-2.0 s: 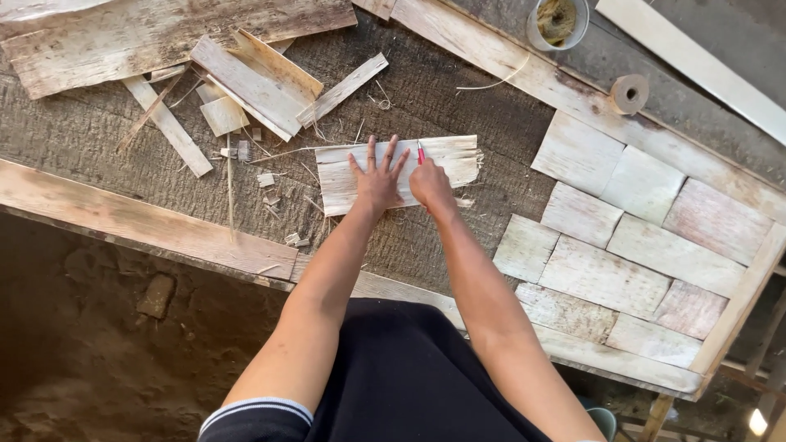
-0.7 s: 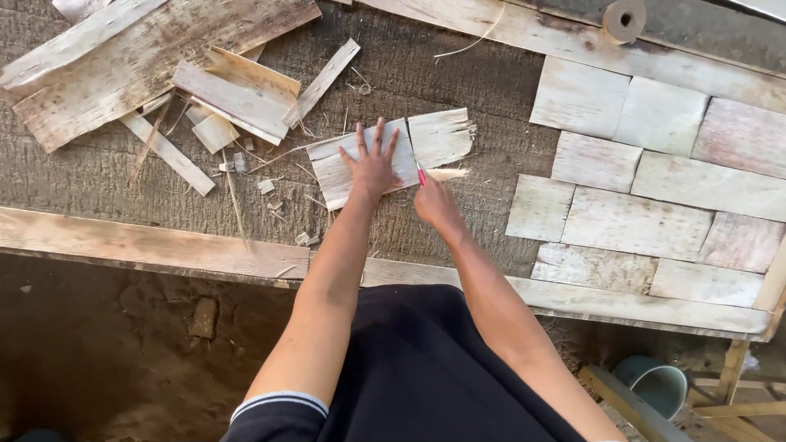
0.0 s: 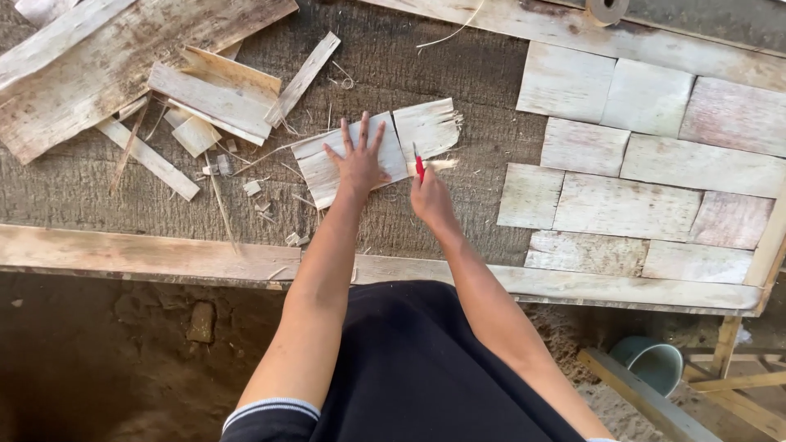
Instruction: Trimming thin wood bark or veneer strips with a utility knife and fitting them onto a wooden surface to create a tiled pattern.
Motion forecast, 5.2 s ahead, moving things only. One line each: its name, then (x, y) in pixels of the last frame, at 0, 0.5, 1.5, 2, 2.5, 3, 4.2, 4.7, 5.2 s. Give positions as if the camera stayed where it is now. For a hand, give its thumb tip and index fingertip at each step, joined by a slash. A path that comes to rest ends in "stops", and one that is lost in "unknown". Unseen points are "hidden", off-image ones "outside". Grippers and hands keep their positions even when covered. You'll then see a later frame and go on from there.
red utility knife: (419, 166) (462, 134) (412, 176) (414, 184) (413, 185) (415, 189) (442, 180) (447, 186) (504, 200)
rectangular pale veneer sheet: (350, 160) (352, 159) (351, 159) (352, 159) (350, 158) (351, 157) (353, 160) (374, 157) (420, 204)
square veneer piece with frayed edge: (427, 129) (427, 129) (448, 83) stops
narrow bent veneer strip with pointed tip: (440, 165) (440, 165) (440, 165) (440, 165) (440, 165) (440, 165) (433, 165) (447, 160) (500, 196)
left hand: (389, 182)/(384, 123) (391, 182)/(385, 123) (391, 182)/(385, 125) (389, 178)/(386, 124) (394, 175)/(385, 120) (392, 175)/(384, 120) (396, 191)/(388, 127) (413, 196)/(403, 126) (439, 194)/(459, 178)
right hand: (412, 179)/(413, 184) (440, 148)/(462, 135) (406, 185)/(413, 188) (412, 198)/(416, 199) (410, 201)/(415, 202) (412, 206)/(414, 207) (415, 175)/(425, 180) (434, 173)/(435, 180) (475, 193)/(479, 200)

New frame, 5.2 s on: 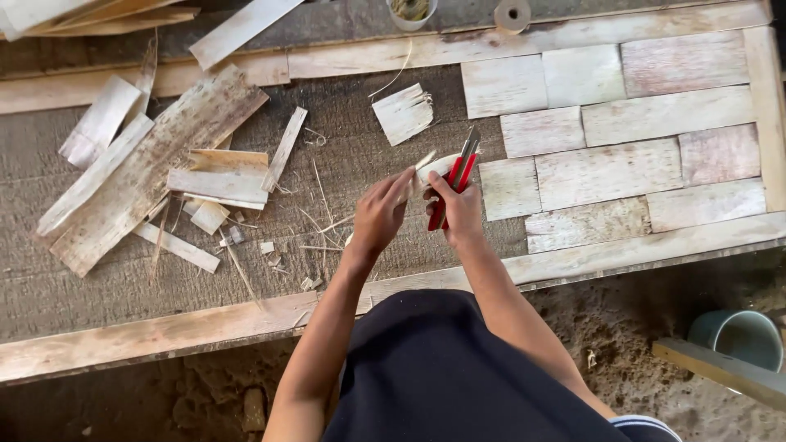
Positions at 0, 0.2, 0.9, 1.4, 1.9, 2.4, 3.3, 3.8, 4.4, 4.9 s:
red utility knife: (457, 176) (472, 183) (497, 188) (500, 198) (479, 213) (470, 233) (458, 228) (468, 222) (481, 208) (483, 197)
rectangular pale veneer sheet: (391, 203) (401, 189) (387, 234) (374, 238) (354, 249) (367, 288) (360, 289) (395, 289) (420, 256) (430, 242)
narrow bent veneer strip with pointed tip: (440, 166) (462, 172) (490, 168) (493, 188) (481, 191) (471, 225) (453, 215) (454, 216) (385, 173) (384, 162)
left hand: (408, 193)/(417, 171) (418, 196)/(429, 183) (446, 201)/(452, 198) (442, 225)/(454, 220) (427, 223)/(430, 232) (417, 250)/(426, 247) (418, 245)/(420, 243) (417, 255)/(421, 246) (394, 215)/(388, 208) (400, 201)/(395, 196)
right hand: (429, 177)/(438, 184) (442, 178)/(450, 189) (462, 184)/(473, 191) (459, 208)/(468, 214) (450, 211)/(454, 216) (439, 241)/(444, 235) (426, 232)/(440, 224) (436, 231)/(450, 221) (440, 221)/(462, 225) (444, 216)/(460, 212)

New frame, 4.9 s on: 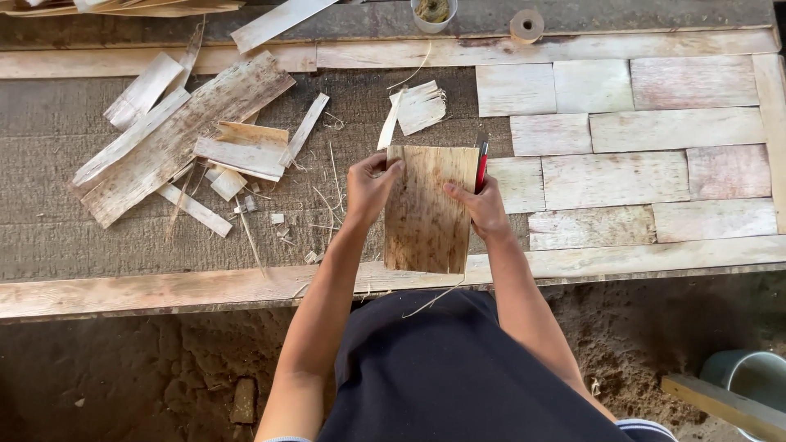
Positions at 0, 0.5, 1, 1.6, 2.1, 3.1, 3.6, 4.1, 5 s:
red utility knife: (481, 168) (481, 142) (482, 146) (482, 171) hidden hidden hidden hidden (466, 176)
rectangular pale veneer sheet: (429, 209) (435, 206) (437, 207) (437, 178) (441, 166) (444, 178) (431, 184) (462, 170) (409, 142)
narrow bent veneer strip with pointed tip: (391, 124) (403, 119) (405, 123) (407, 104) (375, 153) (386, 130) (380, 114) (318, 107) (343, 115)
left hand: (402, 166)/(399, 161) (410, 155)/(415, 160) (410, 155)/(414, 157) (405, 172)/(410, 171) (376, 158)/(376, 156) (403, 171)/(406, 155) (381, 143)/(380, 148) (337, 150)/(339, 150) (401, 154)/(390, 143)
right hand: (443, 184)/(460, 184) (455, 189)/(469, 178) (455, 195)/(471, 178) (450, 154)/(455, 153) (429, 180)/(432, 161) (444, 182)/(455, 178) (433, 183)/(452, 180) (467, 173)/(475, 172) (443, 173)/(445, 173)

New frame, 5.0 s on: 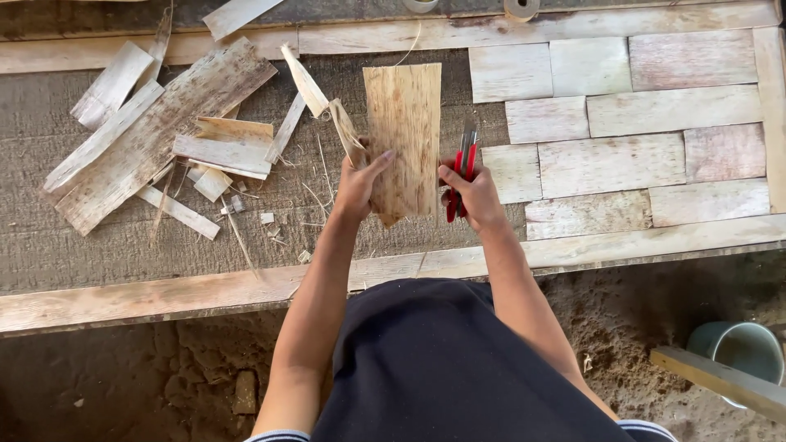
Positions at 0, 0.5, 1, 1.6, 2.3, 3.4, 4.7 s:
red utility knife: (464, 172) (465, 171) (462, 167) (440, 163) (429, 181) (396, 158) (416, 207)
rectangular pale veneer sheet: (404, 140) (407, 145) (418, 143) (389, 166) (373, 161) stops
narrow bent veneer strip with pointed tip: (332, 110) (341, 109) (325, 130) (292, 167) stops
left hand: (396, 153)/(384, 141) (397, 158)/(386, 148) (350, 158)/(358, 162) (351, 176)/(373, 149) (374, 172)/(339, 159) (386, 181)/(380, 152) (387, 181)/(380, 151)
right hand: (439, 170)/(442, 169) (441, 169)/(442, 166) (442, 168)/(443, 164) (416, 166)/(417, 160) (418, 181)/(418, 182) (393, 171)/(400, 175) (417, 225)/(421, 231)

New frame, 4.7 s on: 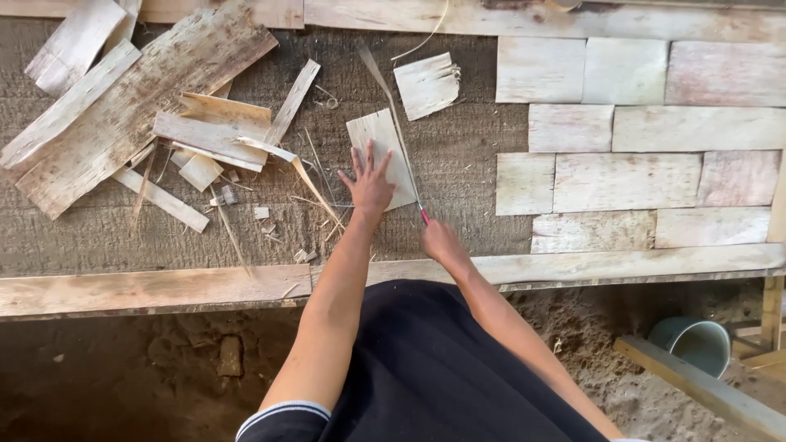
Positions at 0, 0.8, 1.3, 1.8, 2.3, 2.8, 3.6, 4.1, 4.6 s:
red utility knife: (424, 216) (443, 204) (426, 187) (438, 226) (535, 264) (556, 241) (556, 245) (575, 242) (575, 223)
rectangular pale veneer sheet: (381, 161) (377, 168) (324, 183) (396, 231) (480, 258) (498, 242) (497, 238) (517, 241) (536, 259)
long thin veneer sliver: (398, 126) (398, 126) (406, 125) (367, 155) (332, 181) stops
left hand: (397, 186)/(391, 153) (361, 180)/(362, 175) (314, 202)/(313, 191) (371, 220)/(372, 208) (448, 239)/(430, 214) (454, 251)/(447, 235) (458, 255)/(448, 235) (484, 241)/(480, 222) (532, 237)/(524, 224)
right hand: (424, 237)/(427, 241) (428, 206)/(430, 204) (420, 195)/(424, 203) (433, 215)/(427, 210) (520, 258)/(524, 261) (540, 251)/(542, 248) (543, 256)/(541, 247) (558, 244)/(558, 237) (558, 223)/(561, 223)

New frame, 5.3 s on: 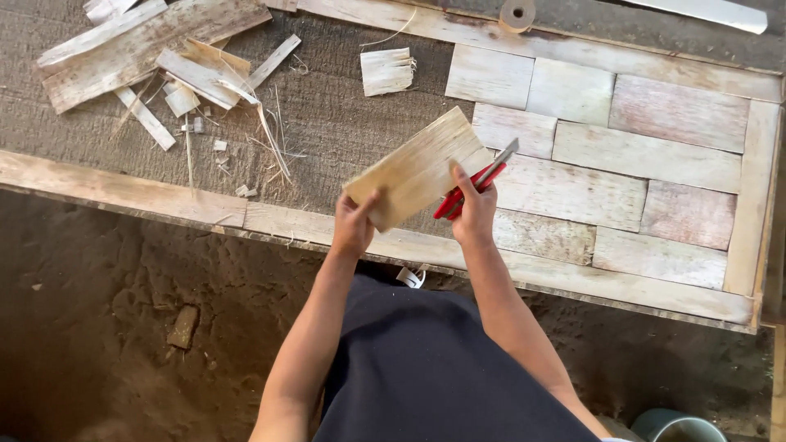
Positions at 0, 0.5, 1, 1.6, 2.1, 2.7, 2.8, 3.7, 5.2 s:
red utility knife: (476, 183) (491, 169) (421, 166) (404, 134) (407, 118) (410, 96) (412, 99) (419, 114) (393, 114)
rectangular pale veneer sheet: (418, 169) (395, 167) (378, 147) (349, 131) (333, 98) (358, 97) (361, 100) (377, 106) (361, 53)
left hand: (375, 190)/(370, 179) (376, 187)/(374, 178) (371, 184)/(385, 169) (346, 166)/(363, 152) (342, 139)/(353, 127) (364, 159)/(352, 94) (351, 119)/(318, 71) (329, 92)/(328, 86) (369, 96)/(372, 104)
right hand: (453, 164)/(466, 175) (474, 168)/(465, 170) (404, 158)/(420, 176) (385, 122)/(407, 152) (404, 94)/(412, 131) (382, 90)/(386, 98) (384, 96)/(387, 102) (389, 114)/(399, 128) (381, 99)/(392, 131)

